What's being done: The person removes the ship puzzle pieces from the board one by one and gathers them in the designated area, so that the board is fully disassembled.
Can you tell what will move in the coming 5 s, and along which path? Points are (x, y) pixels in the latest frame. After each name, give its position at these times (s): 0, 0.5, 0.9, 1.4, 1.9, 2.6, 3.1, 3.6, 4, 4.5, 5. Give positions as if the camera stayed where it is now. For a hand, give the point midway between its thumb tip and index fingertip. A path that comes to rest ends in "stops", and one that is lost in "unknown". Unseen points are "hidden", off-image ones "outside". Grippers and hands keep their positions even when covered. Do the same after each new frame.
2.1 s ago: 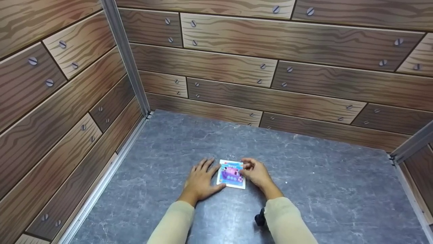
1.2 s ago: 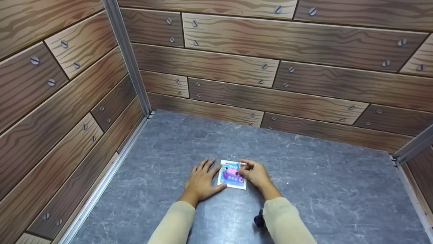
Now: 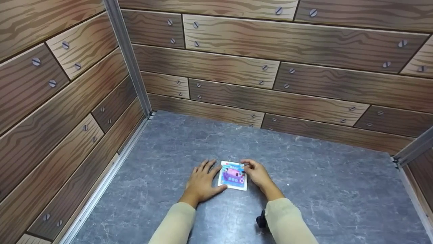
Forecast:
blue corner puzzle piece: (242, 168) (242, 168) (242, 168) (242, 168) (242, 168) (242, 168) (242, 168) (241, 168) (241, 165) (249, 169) (264, 177)
right hand: (248, 167) (248, 166) (247, 165) (245, 167) (244, 168) (242, 168) (243, 170) (248, 171) (248, 169) (256, 171) (273, 177)

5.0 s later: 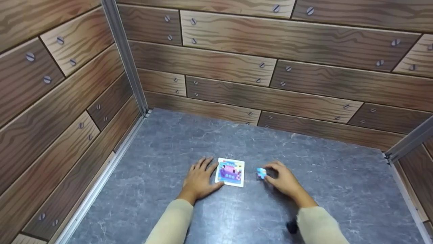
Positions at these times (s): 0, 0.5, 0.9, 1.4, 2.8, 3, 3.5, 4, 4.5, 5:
blue corner puzzle piece: (261, 174) (296, 181) stops
right hand: (269, 174) (301, 183) (305, 182) (304, 182) (265, 165) (246, 166) (239, 168) stops

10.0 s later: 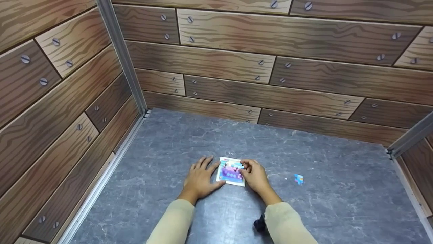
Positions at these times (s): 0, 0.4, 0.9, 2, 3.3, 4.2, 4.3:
blue and pink puzzle piece: (238, 165) (246, 168) (273, 174) (283, 175) stops
right hand: (246, 169) (253, 170) (279, 175) (289, 178) stops

